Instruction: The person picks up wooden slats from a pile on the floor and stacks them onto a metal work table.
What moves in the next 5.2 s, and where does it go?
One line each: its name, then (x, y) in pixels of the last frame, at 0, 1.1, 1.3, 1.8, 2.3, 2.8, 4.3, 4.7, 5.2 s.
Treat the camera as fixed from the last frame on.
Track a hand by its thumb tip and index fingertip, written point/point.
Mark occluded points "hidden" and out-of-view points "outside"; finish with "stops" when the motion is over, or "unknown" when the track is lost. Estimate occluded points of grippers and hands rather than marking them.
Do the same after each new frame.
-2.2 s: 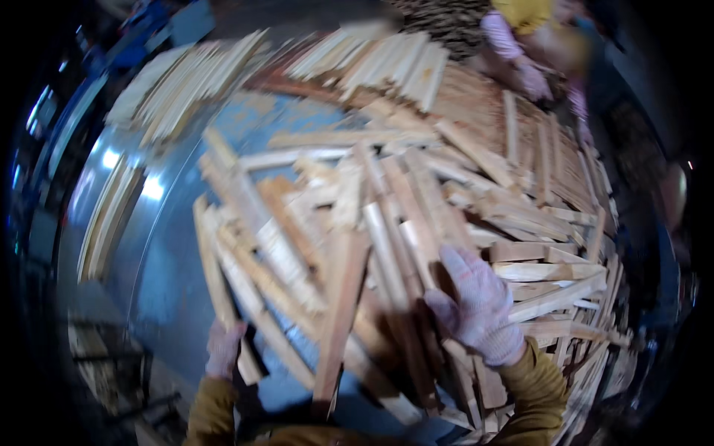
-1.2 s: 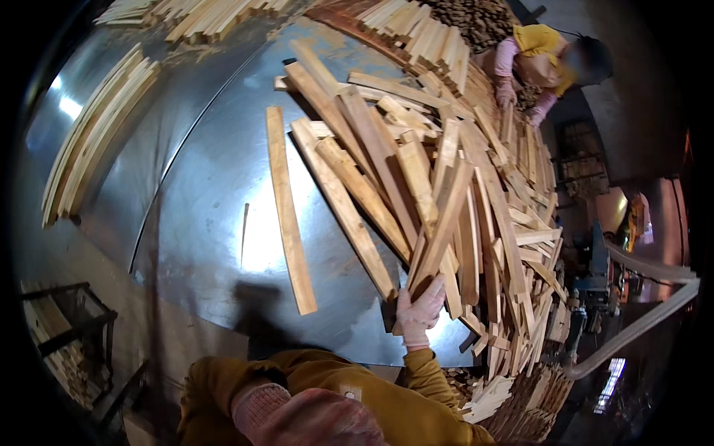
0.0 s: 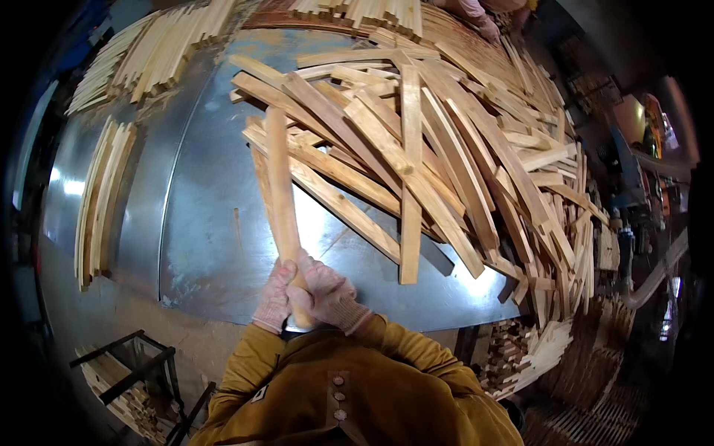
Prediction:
light wooden slat: (264, 190) (244, 216) (229, 211) stops
brown wooden slat: (283, 212) (337, 214) (330, 194) (328, 186) (240, 178) (185, 135) (231, 25) stops
pale wooden slat: hidden (323, 213) (317, 213) (300, 209) (296, 201) (296, 201) (296, 201) (296, 201) (295, 192)
knotty pale wooden slat: (411, 173) (411, 173) (411, 173) (411, 173) (411, 173) (411, 173) (415, 152) (334, 138) (235, 224)
left hand: (287, 261)/(296, 255) (246, 264)/(238, 262) (285, 264)/(285, 249) (310, 265)/(283, 244) (264, 223)/(265, 220) (193, 208)/(183, 213) (216, 158)/(199, 144) (336, 257)/(336, 240) (246, 232)/(243, 231)
right hand: (302, 281)/(303, 264) (364, 258)/(319, 246) (357, 233)/(311, 236) (344, 248)/(343, 235) (362, 264)/(358, 250) (354, 275)/(349, 259) (395, 242)/(437, 219) (357, 246)/(360, 214) (298, 276)/(318, 234)

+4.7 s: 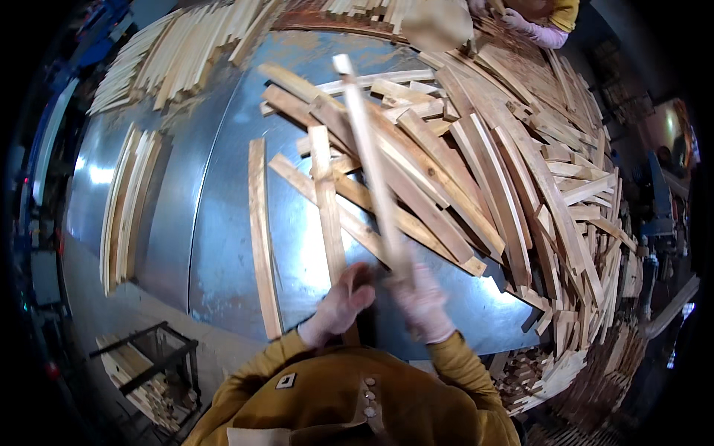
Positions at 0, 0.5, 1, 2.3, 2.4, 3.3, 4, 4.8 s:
light wooden slat: (261, 236) (261, 236) (261, 236) (240, 229) (236, 229) (228, 219) (225, 228) (225, 228)
pale wooden slat: (329, 217) (329, 216) (239, 256) (234, 225) (230, 226) (223, 217) (218, 227) (218, 227)
knotty pale wooden slat: (373, 169) (268, 247) (227, 241) (223, 226) (221, 227) (214, 218) (210, 226) (210, 226)
knotty light wooden slat: (340, 214) (340, 214) (340, 214) (340, 214) (340, 214) (290, 231) (233, 231) (233, 231)
reddish-brown wooden slat: (399, 184) (399, 184) (399, 184) (399, 184) (399, 184) (399, 184) (379, 157) (263, 252)
golden knotty wooden slat: (407, 226) (407, 226) (407, 226) (407, 226) (407, 226) (407, 226) (407, 226) (356, 251)
left hand: (369, 293)/(370, 272) (278, 256)/(275, 252) (241, 270)/(249, 269) (240, 280)/(218, 260) (242, 283)/(217, 263) (229, 274)/(208, 256) (251, 281)/(216, 252) (253, 267)/(284, 269)
right hand: (390, 282)/(395, 247) (329, 298)/(351, 258) (287, 297)/(300, 270) (247, 303)/(252, 284) (285, 290)/(286, 279) (313, 254)/(293, 259) (419, 234)/(446, 209) (380, 274)/(370, 268)

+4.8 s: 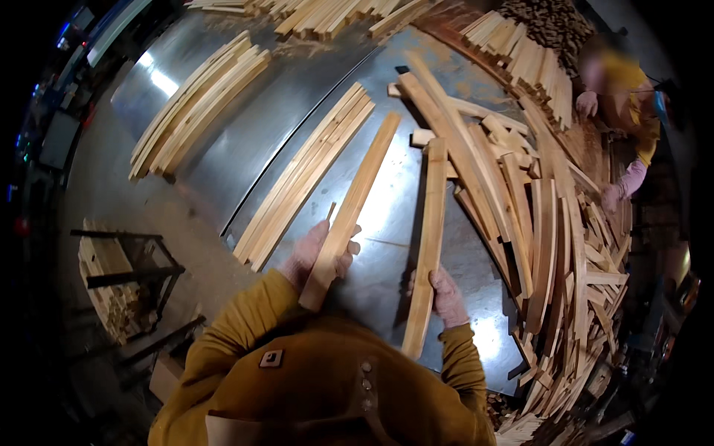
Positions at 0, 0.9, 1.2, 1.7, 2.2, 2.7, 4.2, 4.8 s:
light wooden slat: (299, 176) (299, 176) (299, 176) (299, 176) (308, 169) (310, 170) (216, 122) (204, 123)
pale wooden slat: (292, 172) (292, 172) (292, 172) (292, 172) (301, 165) (303, 166) (209, 118) (197, 119)
knotty pale wooden slat: (286, 167) (286, 167) (286, 167) (286, 167) (295, 160) (297, 163) (203, 114) (192, 114)
knotty light wooden slat: (309, 183) (309, 183) (309, 183) (309, 183) (315, 175) (315, 175) (224, 127) (210, 129)
reddish-brown wooden slat: (351, 210) (365, 207) (356, 204) (329, 183) (323, 181) (320, 178) (231, 130) (216, 134)
golden knotty wooden slat: (427, 245) (416, 233) (404, 220) (381, 221) (354, 200) (328, 181) (246, 130) (335, 195)
left hand: (328, 220)/(354, 235) (318, 231)/(361, 251) (312, 242)/(344, 254) (288, 255)/(273, 234) (286, 253)/(254, 212) (286, 252)/(277, 218) (206, 193)/(206, 171) (290, 246)/(291, 228)
right hand: (438, 274)/(424, 267) (416, 302)/(399, 294) (406, 278)/(387, 269) (360, 280)/(379, 257) (323, 256)/(324, 247) (332, 258)/(335, 245) (393, 241)/(412, 230) (322, 234)/(323, 226)

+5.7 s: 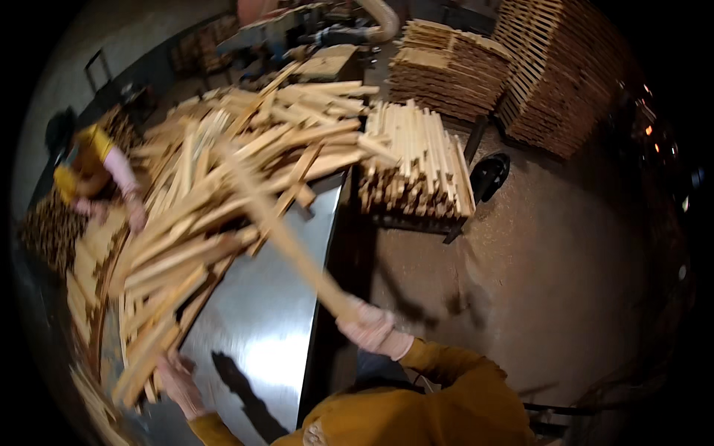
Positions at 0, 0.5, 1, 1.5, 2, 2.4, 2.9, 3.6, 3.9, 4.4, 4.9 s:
golden knotty wooden slat: (286, 240) (435, 160) (422, 147) hidden hidden hidden hidden hidden hidden hidden hidden
long pale wooden slat: hidden hidden hidden (192, 205) (146, 275) (195, 387) (215, 405) (209, 427) (205, 416) (223, 437) outside
long knotty wooden slat: hidden hidden hidden hidden (128, 372) (128, 372) (135, 354) (148, 366) (168, 380) (163, 397) outside
golden wooden slat: hidden hidden hidden hidden hidden hidden (147, 369) (159, 369) (181, 382) (195, 401) (204, 402)
left hand: (158, 353)/(169, 352) (326, 295)/(302, 297) (319, 280)/(299, 281) (306, 322)/(292, 328) (247, 356)/(251, 352) (231, 373)/(235, 366) (240, 407)/(248, 394) (245, 407)/(246, 409) (227, 396)/(233, 400) (254, 417)/(255, 417) (288, 445)/outside
right hand: (353, 294)/(339, 297) (425, 173)/(434, 176) (425, 165)/(425, 164) (216, 227)/(196, 196) (216, 281)/(211, 268) (208, 283)/(190, 275) (195, 327)/(183, 320) (190, 348)/(185, 352) (218, 353)/(223, 372) (243, 375)/(220, 371) (269, 384)/(249, 379)

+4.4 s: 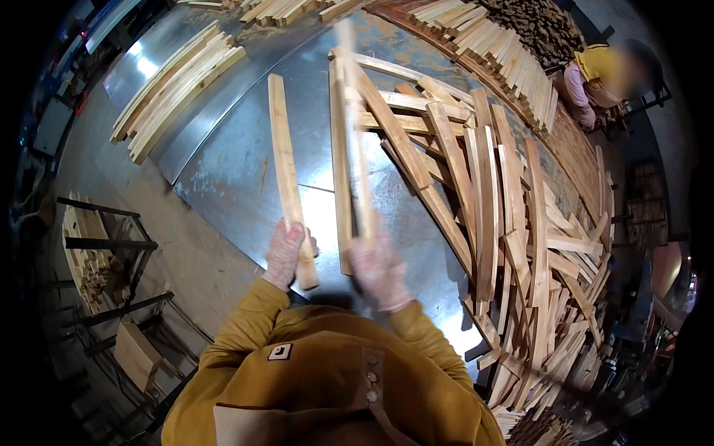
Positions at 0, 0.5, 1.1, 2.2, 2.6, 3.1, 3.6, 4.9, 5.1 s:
long pale wooden slat: (288, 181) (255, 170) (258, 171) (258, 171) (258, 171) (258, 171) (258, 171) (267, 162) (261, 174)
long knotty wooden slat: (356, 139) (265, 158) (265, 163) (265, 163) (265, 163) (265, 163) (265, 163) (269, 155) (265, 167)
golden wooden slat: (340, 167) (335, 163) (391, 168) hidden hidden hidden hidden hidden hidden
orange-brown wooden slat: (387, 125) (387, 125) (387, 125) (364, 130) (336, 152) (319, 185) (303, 165) (167, 86) (167, 86)
tan wooden slat: (442, 223) (442, 223) (442, 223) (442, 223) (442, 223) (406, 189) (447, 202) hidden hidden
tan wooden slat: hidden hidden hidden hidden hidden hidden hidden (370, 194) (376, 212)
left hand: (302, 225)/(302, 220) (259, 236)/(241, 222) (389, 206)/(394, 195) (389, 139)/(390, 143) (353, 173)/(352, 168) (318, 196)/(321, 196) (297, 210)/(271, 167) (257, 184)/(270, 178) (314, 220)/(344, 244)
right hand: (355, 249)/(368, 224) (333, 255)/(346, 231) (399, 281)/(387, 266) (461, 227)/(480, 206) (369, 223)/(395, 184) (421, 220)/(431, 195) (343, 253)/(349, 227) (376, 162)/(359, 156) (386, 167)/(363, 172)

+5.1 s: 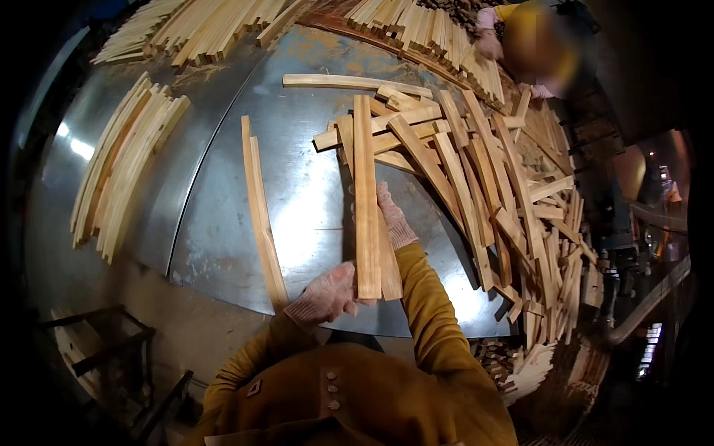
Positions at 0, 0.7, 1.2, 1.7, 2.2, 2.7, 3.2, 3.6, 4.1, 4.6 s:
long pale wooden slat: (266, 223) (266, 223) (266, 223) (266, 223) (266, 223) (240, 230) (224, 230) stops
long knotty wooden slat: (255, 214) (255, 214) (255, 214) (255, 214) (255, 214) (234, 222) (240, 235) stops
orange-tan wooden slat: (366, 198) (323, 217) (326, 226) (160, 159) (122, 168) hidden hidden hidden hidden hidden
tan wooden slat: (382, 229) (398, 218) (384, 207) (387, 185) (338, 222) (252, 222) (265, 225) stops
wide light wooden slat: hidden hidden hidden hidden hidden (421, 174) (384, 184) (364, 210) (326, 221) (341, 203)
thin pale wooden slat: hidden (461, 208) (461, 208) (461, 208) (461, 208) (461, 208) (461, 208) (460, 199) (441, 219) (434, 205)
dark-knotted orange wooden slat: hidden hidden hidden hidden hidden hidden (471, 184) (433, 167) (406, 194) (406, 194)
left hand: (346, 263)/(373, 271) (335, 276)/(333, 272) (343, 300)/(315, 282) (143, 207)/(128, 209) (154, 206)/(139, 193) (262, 254)/(226, 229) (385, 235)/(376, 225) (358, 214)/(368, 222) (309, 219)/(337, 221) (367, 242)/(362, 221)
right hand: (378, 185)/(355, 195) (416, 253)/(401, 240) (349, 272)/(347, 247) (391, 232)/(417, 203) (340, 260)/(347, 242) (402, 193)/(411, 177) (384, 214)/(391, 190) (432, 257)/(436, 239) (414, 249)/(419, 234) (359, 315)/(353, 309)

